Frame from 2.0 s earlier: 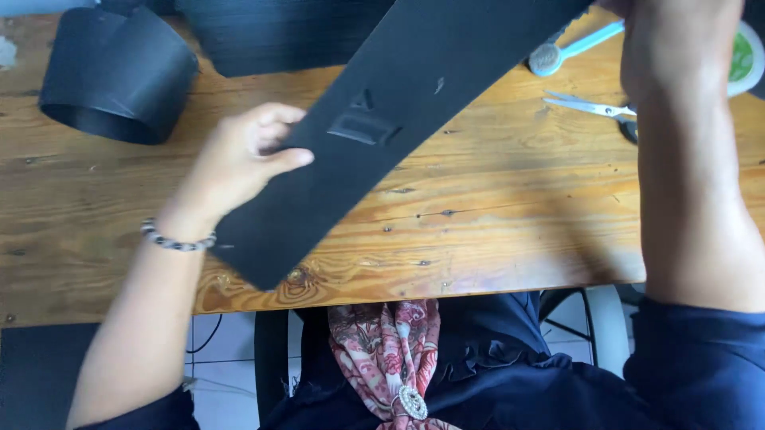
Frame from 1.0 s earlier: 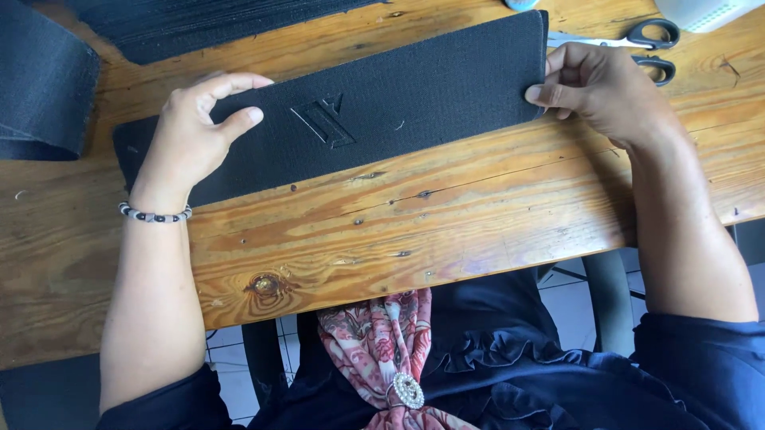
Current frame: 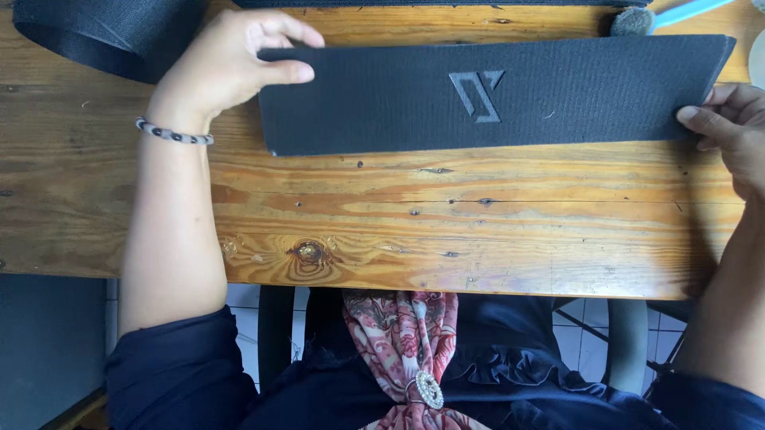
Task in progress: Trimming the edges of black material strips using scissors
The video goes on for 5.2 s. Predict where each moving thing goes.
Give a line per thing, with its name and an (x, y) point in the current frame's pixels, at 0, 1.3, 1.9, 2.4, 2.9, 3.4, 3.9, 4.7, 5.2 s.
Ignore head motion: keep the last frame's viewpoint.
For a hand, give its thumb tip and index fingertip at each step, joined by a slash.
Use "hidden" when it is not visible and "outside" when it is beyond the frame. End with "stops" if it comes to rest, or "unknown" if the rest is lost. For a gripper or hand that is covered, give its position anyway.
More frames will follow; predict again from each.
black material strip with embossed logo: (488, 96) (489, 87) (487, 84) (489, 85) (483, 93) (452, 115) (429, 125) (402, 165) (401, 167)
left hand: (311, 77)/(318, 50) (274, 59)/(269, 28) (272, 56)/(278, 36) (276, 57)/(279, 39) (275, 65)/(278, 47) (251, 84)/(255, 65) (226, 99)/(228, 77) (577, 79)/(554, 85) (558, 95)/(560, 75)
right hand: (685, 111)/(704, 103) (689, 100)/(697, 97) (689, 100)/(697, 99) (692, 102)/(703, 100) (683, 108)/(703, 98) (655, 134)/(684, 108) (628, 146)/(673, 130) (578, 149)/(619, 137) (618, 144)/(631, 137)

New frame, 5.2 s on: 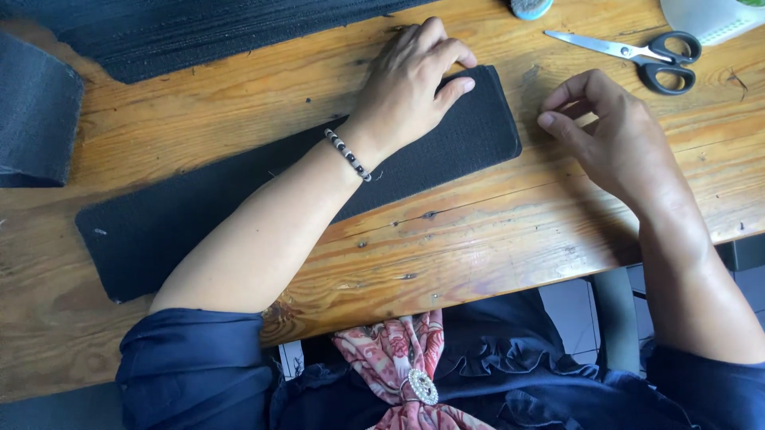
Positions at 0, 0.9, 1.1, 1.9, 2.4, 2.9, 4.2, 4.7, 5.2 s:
black material strip with embossed logo: (335, 197) (338, 199) (336, 199) (335, 198) (332, 198) (326, 194) (379, 128) (405, 99) (412, 84)
left hand: (471, 85)/(466, 66) (483, 87)/(468, 72) (486, 84)/(466, 78) (485, 83)/(460, 81) (479, 68)/(457, 59) (474, 58)/(462, 60) (348, 149)/(338, 95) (206, 179)/(187, 136) (178, 171)/(150, 171)
right hand: (544, 120)/(555, 110) (506, 159)/(507, 136) (507, 160)/(506, 135) (513, 152)/(510, 134) (526, 94)/(519, 118) (500, 113)/(513, 123) (554, 54)/(581, 66) (599, 20)/(611, 30) (640, 29)/(638, 5)

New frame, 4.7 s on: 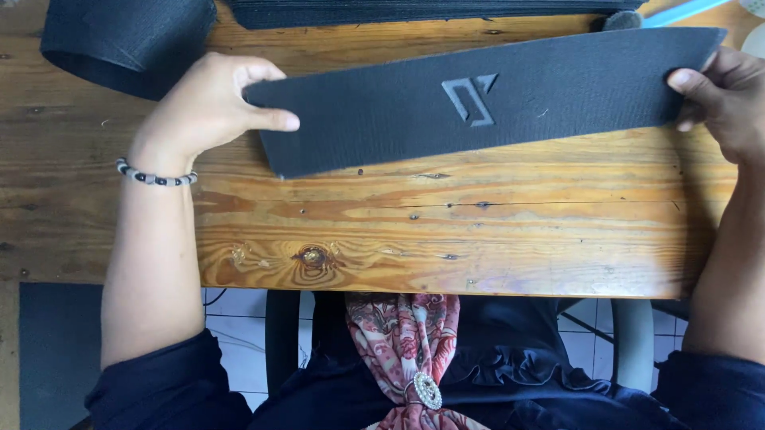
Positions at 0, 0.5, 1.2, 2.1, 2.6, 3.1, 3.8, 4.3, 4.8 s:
black material strip with embossed logo: (480, 102) (493, 89) (494, 91) (493, 85) (473, 102) (414, 151) (398, 162) (420, 171) (424, 172)
left hand: (297, 128)/(290, 88) (284, 111)/(263, 104) (278, 106)/(244, 116) (267, 93)/(241, 104) (246, 94)/(227, 98) (210, 157)/(197, 162) (350, 139)/(333, 93) (560, 101)/(558, 68) (563, 102)/(541, 92)
right hand: (673, 72)/(683, 84) (711, 88)/(713, 67) (716, 91)/(716, 81) (715, 96)/(716, 81) (693, 115)/(698, 94) (609, 144)/(634, 160) (579, 142)/(614, 156) (583, 133)/(596, 143) (591, 131)/(597, 139)

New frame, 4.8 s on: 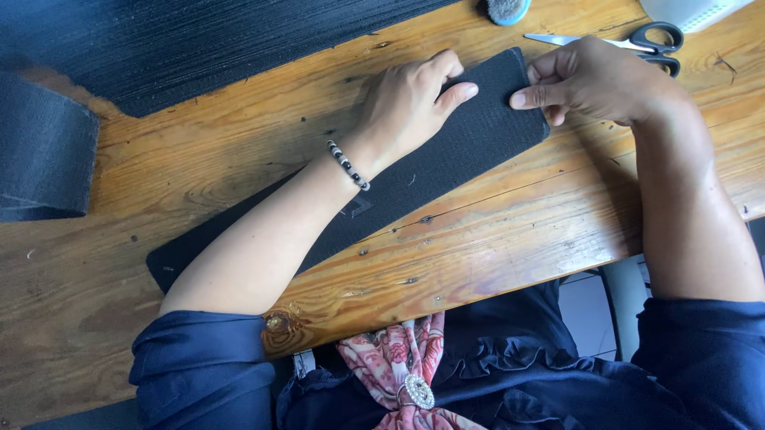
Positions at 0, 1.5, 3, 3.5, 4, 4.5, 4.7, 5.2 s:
black material strip with embossed logo: (365, 195) (338, 214) (330, 204) (328, 203) (327, 202) (323, 203) (318, 202) (312, 213)
black-handled scissors: (614, 44) (614, 44) (614, 44) (613, 41) (590, 45) (578, 63) (561, 71) (537, 107)
left hand: (475, 88)/(451, 83) (436, 108)/(416, 97) (421, 101)/(435, 99) (418, 98)/(433, 97) (417, 97)/(432, 93) (408, 94)/(421, 89) (399, 88)/(412, 84) (382, 92)/(396, 87)
right hand: (514, 106)/(523, 112) (527, 77)/(531, 93) (532, 80)/(535, 102) (662, 55)/(656, 36) (625, 69)/(641, 43) (598, 91)/(595, 73) (580, 110)/(563, 111) (560, 131)/(544, 152)

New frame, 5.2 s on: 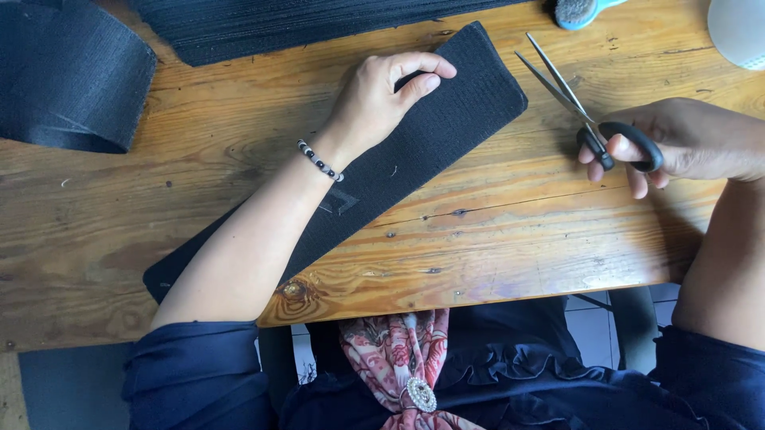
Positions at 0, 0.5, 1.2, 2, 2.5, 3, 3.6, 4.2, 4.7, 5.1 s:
black material strip with embossed logo: (347, 188) (311, 218) (303, 203) (296, 212) stops
black-handled scissors: (586, 118) (539, 131) (501, 115) (475, 117) (470, 115) stops
left hand: (437, 78)/(451, 75) (380, 97)/(392, 94) (359, 76)/(371, 70) (343, 83)/(356, 76) stops
right hand: (606, 144)/(582, 165) (554, 156)/(543, 177) (521, 139)/(516, 168) (492, 149)/(494, 170) (483, 153)/(505, 165) (478, 150)/(500, 165) (481, 146)/(508, 159) (485, 141)/(506, 157) (489, 145)/(504, 161) (484, 149)/(509, 161)

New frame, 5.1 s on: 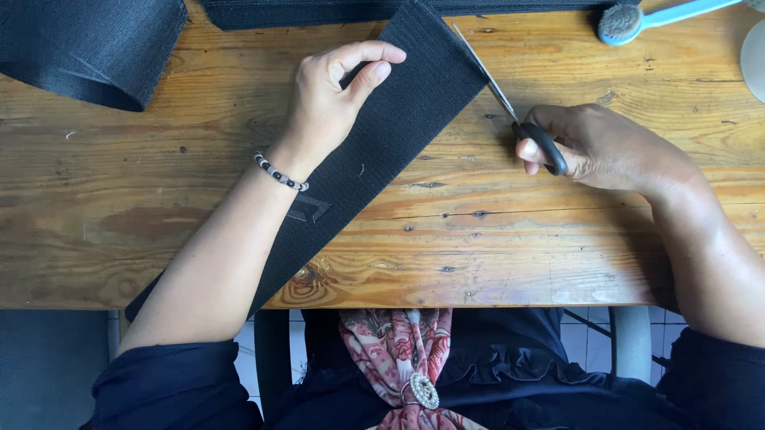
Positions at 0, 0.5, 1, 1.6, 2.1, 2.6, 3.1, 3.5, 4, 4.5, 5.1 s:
right hand: (516, 150)/(537, 165) (516, 145)/(538, 162) (517, 145)/(545, 162) (519, 141)/(538, 163) (520, 145)/(539, 160) (517, 142)/(538, 156) (527, 149)/(532, 155) (517, 141)/(538, 153) (521, 146)/(535, 154) (516, 142)/(533, 148) (514, 138)/(533, 147)

